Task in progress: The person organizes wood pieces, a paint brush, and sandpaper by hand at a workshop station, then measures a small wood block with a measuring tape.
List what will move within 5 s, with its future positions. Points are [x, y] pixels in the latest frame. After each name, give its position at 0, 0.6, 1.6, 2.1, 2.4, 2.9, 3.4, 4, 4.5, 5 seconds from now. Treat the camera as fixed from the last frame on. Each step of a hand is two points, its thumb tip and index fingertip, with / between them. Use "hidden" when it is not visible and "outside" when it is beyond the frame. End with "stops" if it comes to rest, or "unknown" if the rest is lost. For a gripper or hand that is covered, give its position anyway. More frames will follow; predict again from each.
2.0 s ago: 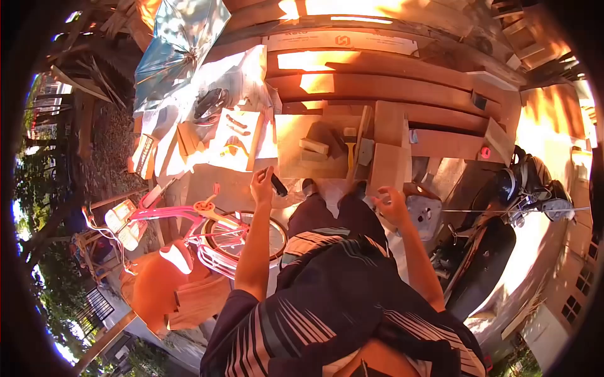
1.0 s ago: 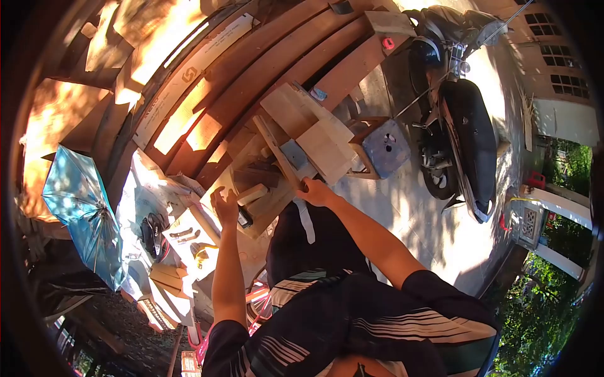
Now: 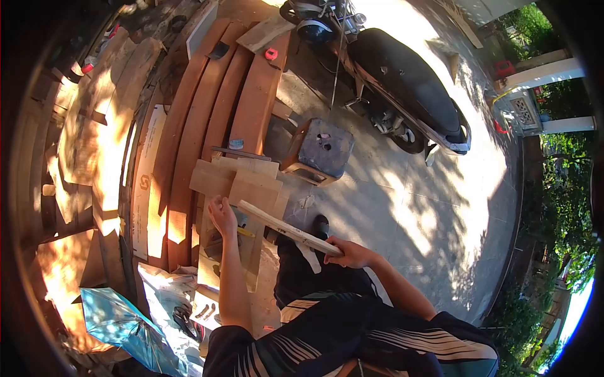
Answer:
long pale wooden slat: [289, 229] [393, 210] [524, 185] [528, 138] [522, 115] [515, 85] [517, 59] [516, 60] [506, 62] [503, 64]
left hand: [225, 197]/[219, 196] [336, 184]/[341, 194] [523, 168]/[518, 168] [521, 125]/[517, 127] [520, 106]/[516, 106] [517, 79]/[515, 79] [516, 52]/[514, 51] [493, 38]/[491, 39] [478, 43]/[476, 44] [472, 49]/[471, 50]
right hand: [329, 263]/[323, 249] [431, 207]/[422, 208] [520, 205]/[518, 207] [530, 148]/[528, 145] [522, 127]/[522, 128] [514, 96]/[513, 96] [517, 67]/[516, 69] [517, 62]/[518, 64] [507, 64]/[509, 64] [505, 64]/[506, 65]

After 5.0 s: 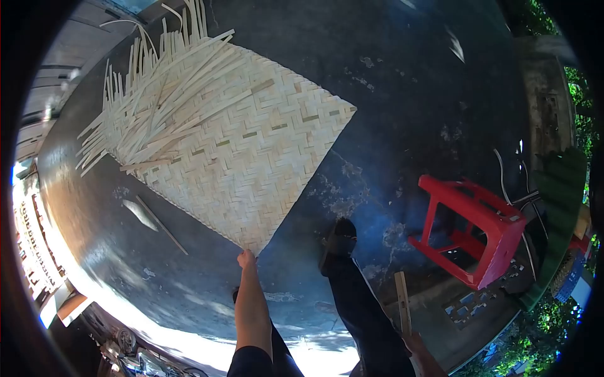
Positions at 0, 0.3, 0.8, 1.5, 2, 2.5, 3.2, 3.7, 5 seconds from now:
long pale wooden slat: [404, 306] [413, 290] [423, 299] [553, 239] hidden hidden [589, 150] [574, 148] hidden
woven bamboo mat: [226, 137] [238, 117] [251, 83] hidden hidden hidden hidden hidden hidden
left hand: [248, 248]/[249, 250] [278, 231]/[276, 234] [288, 166]/[290, 166] [483, 50]/[481, 60] unknown
right hand: [398, 332]/[401, 339] [401, 320]/[403, 325] [411, 327]/[412, 334] [555, 277]/[540, 297] unknown

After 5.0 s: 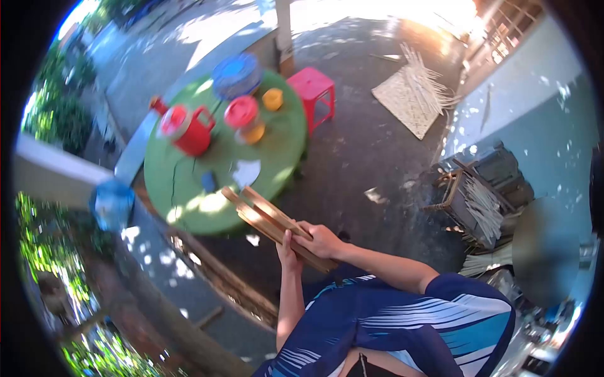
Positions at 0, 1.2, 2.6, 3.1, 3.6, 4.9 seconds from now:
long pale wooden slat: [269, 224] outside outside outside outside outside
bundle of wooden sticks: [279, 229] [347, 1] outside outside outside outside
left hand: [285, 230]/[288, 220] outside/[349, 4] outside outside outside outside
right hand: [295, 238]/[294, 226] [392, 23]/[397, 29] outside outside outside outside

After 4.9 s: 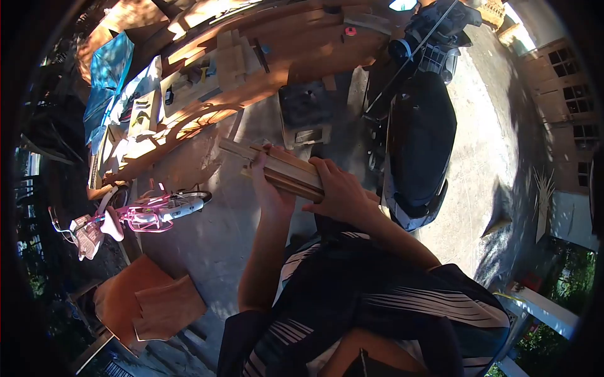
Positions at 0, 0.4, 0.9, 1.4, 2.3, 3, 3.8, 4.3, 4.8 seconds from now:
long pale wooden slat: [269, 165] [327, 91] [335, 124] [291, 126] [270, 34] [273, 40] [278, 51] hidden hidden
bundle of wooden sticks: [288, 172] [330, 97] [331, 128] [289, 127] [266, 42] [269, 48] [276, 62] [276, 67] [275, 52]
gray-topped plastic stool: [305, 111] [305, 111] [302, 111] [255, 140] [236, 132] [238, 123] stops
left hand: [257, 155]/[270, 146] [275, 103]/[279, 111] [285, 112]/[279, 123] [230, 146]/[233, 157] [228, 116]/[222, 125] [225, 105]/[227, 108] [159, 110]/[158, 113] [139, 137]/[149, 145] [150, 111]/[158, 111]
right hand: [308, 207]/[315, 166] [335, 115]/[341, 104] [334, 145]/[343, 134] [294, 142]/[304, 129] [261, 53]/[267, 49] [264, 51]/[268, 52] [271, 59]/[273, 62] [271, 63]/[273, 68] [269, 49]/[271, 55]

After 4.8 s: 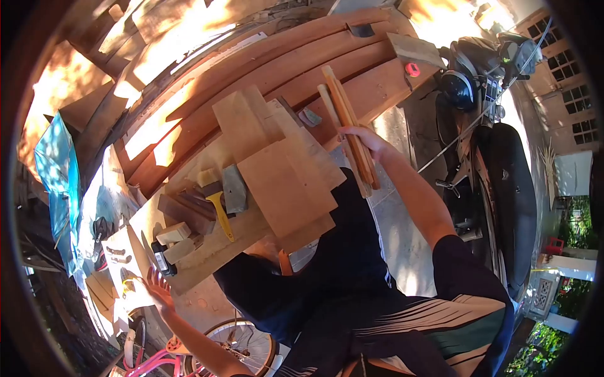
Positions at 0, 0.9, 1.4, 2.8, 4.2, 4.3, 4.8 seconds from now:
bundle of wooden sticks: [349, 132] [321, 89] [326, 93] [331, 96] stops
left hand: [139, 279]/[149, 265] [149, 310]/[147, 308] [155, 304]/[149, 297] [154, 292]/[150, 284] [198, 185]/[190, 183] stops
right hand: [341, 130]/[338, 137] [328, 103]/[341, 86] [338, 109]/[348, 90] [273, 123]/[264, 119] [421, 156]/[416, 156] [424, 156]/[413, 156] [425, 172]/[418, 164]

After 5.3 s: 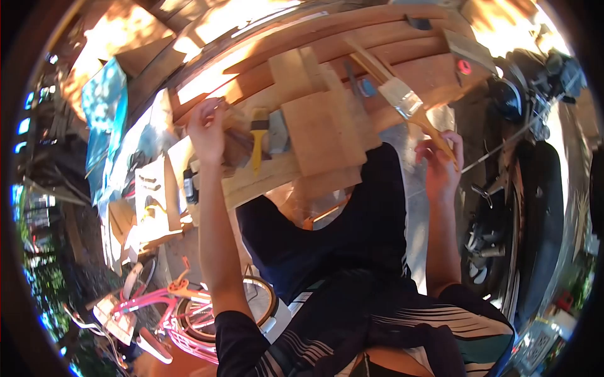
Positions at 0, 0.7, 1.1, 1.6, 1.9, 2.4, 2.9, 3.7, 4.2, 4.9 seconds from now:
wide wooden-handled paint brush: [413, 111] [357, 121] [363, 126] [335, 117] [308, 118] [297, 122] [352, 124] [385, 79] [372, 88] [226, 122]
small black device with label: [191, 186] [191, 186] [191, 186] [191, 186] [191, 186] [190, 187] [156, 206] [150, 205] stops
pencil: [217, 106] [206, 152] [181, 179] [161, 222] hidden hidden hidden hidden hidden hidden
pair of small wood blocks: [208, 169] [208, 169] [208, 169] [208, 169] [208, 169] [208, 169] [208, 169] [208, 169] [212, 168] [190, 193]
left hand: [221, 104]/[216, 101] [209, 157]/[201, 151] [187, 186]/[180, 180] [150, 221]/[147, 218] [170, 184]/[169, 179] [189, 188]/[182, 186] [162, 208]/[152, 208] [189, 195]/[178, 186] [213, 185]/[203, 154] [179, 193]/[193, 181]
right hand: [440, 150]/[442, 133] [397, 157]/[396, 135] [401, 158]/[399, 135] [376, 147]/[373, 124] [349, 146]/[348, 123] [335, 145]/[334, 126] [386, 150]/[387, 132] [411, 107]/[409, 93] [383, 103]/[379, 92] [235, 140]/[233, 125]

